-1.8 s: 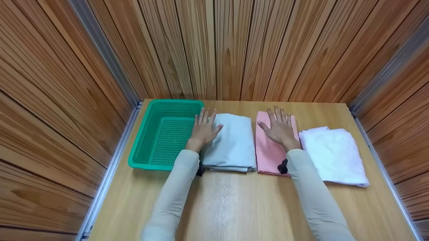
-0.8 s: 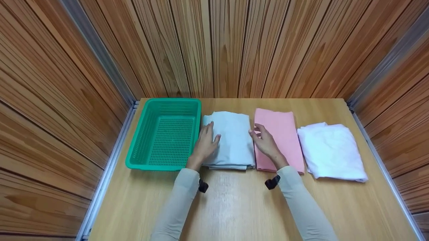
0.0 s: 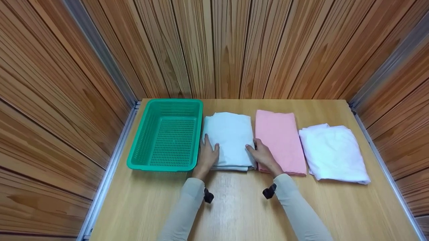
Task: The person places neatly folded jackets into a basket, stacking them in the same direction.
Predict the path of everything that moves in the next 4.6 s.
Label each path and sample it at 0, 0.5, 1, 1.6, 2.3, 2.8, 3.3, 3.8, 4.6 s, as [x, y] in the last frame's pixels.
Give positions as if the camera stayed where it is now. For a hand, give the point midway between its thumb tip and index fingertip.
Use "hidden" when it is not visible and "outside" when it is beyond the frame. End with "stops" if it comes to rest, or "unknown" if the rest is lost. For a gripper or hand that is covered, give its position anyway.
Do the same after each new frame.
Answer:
folded pale gray jacket: [229, 141] [229, 141] [231, 141] [232, 142] [235, 142] [237, 142] [237, 141] [240, 139] [243, 132]
left hand: [215, 139] [210, 139] [211, 139] [212, 140] [213, 139] [214, 141] [216, 139] [221, 133] [229, 127]
right hand: [254, 142] [255, 142] [254, 143] [255, 142] [257, 141] [260, 138] [260, 135] [260, 133] [263, 128]

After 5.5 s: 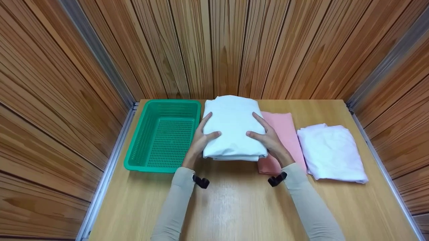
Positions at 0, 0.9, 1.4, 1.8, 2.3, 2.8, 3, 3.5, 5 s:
folded pale gray jacket: [234, 127] [224, 124] [217, 123] [211, 121] [210, 117] [205, 114] [202, 115] [193, 117] [170, 127]
left hand: [219, 122] [207, 118] [200, 117] [195, 117] [193, 113] [187, 110] [184, 111] [174, 112] [154, 122]
right hand: [254, 123] [243, 119] [237, 117] [231, 116] [230, 112] [226, 109] [222, 110] [213, 111] [191, 122]

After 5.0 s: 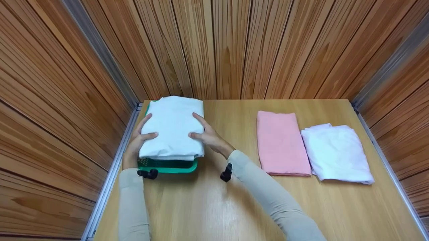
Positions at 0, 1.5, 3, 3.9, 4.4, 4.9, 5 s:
folded pale gray jacket: [173, 128] [167, 131] [172, 137] stops
left hand: [157, 123] [152, 126] [175, 141] [209, 130] [230, 130] [245, 131] [247, 132]
right hand: [194, 123] [188, 129] [195, 145] [229, 134] [252, 131] [271, 128] [275, 128]

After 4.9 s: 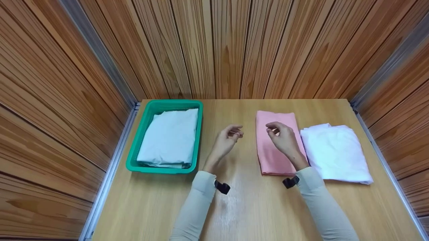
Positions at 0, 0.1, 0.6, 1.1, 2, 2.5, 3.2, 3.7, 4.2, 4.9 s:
folded pink jacket: [282, 143] [282, 143] [282, 143] [282, 143] [275, 145] [268, 148] [260, 149] [253, 151] [251, 153] [250, 151]
left hand: [244, 131] [246, 132] [254, 141] [259, 148] [258, 150] [254, 149] [246, 143] [247, 146] [245, 146] [244, 144]
right hand: [270, 129] [275, 128] [294, 132] [301, 141] [295, 144] [287, 145] [279, 143] [267, 144] [264, 146] [263, 143]

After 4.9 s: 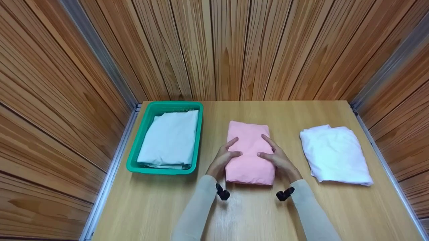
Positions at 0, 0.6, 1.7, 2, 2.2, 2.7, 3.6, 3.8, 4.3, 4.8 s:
folded pink jacket: [249, 152] [248, 146] [247, 138] [245, 138] [244, 137] [239, 134] [224, 129] [221, 129] [214, 128] [206, 127]
left hand: [243, 145] [242, 138] [239, 131] [238, 130] [236, 129] [230, 126] [216, 121] [212, 120] [205, 119] [197, 119]
right hand: [263, 144] [263, 138] [263, 130] [262, 130] [261, 130] [255, 126] [241, 121] [238, 120] [230, 118] [222, 117]

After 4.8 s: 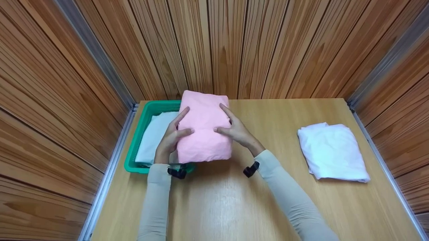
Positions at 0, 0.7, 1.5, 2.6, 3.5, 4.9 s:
folded pink jacket: [204, 127] [193, 128] [182, 130] [170, 132] stops
left hand: [195, 119] [183, 119] [173, 122] [159, 123] [157, 126] unknown
right hand: [220, 116] [208, 116] [198, 119] [185, 121] [188, 130] [189, 143]

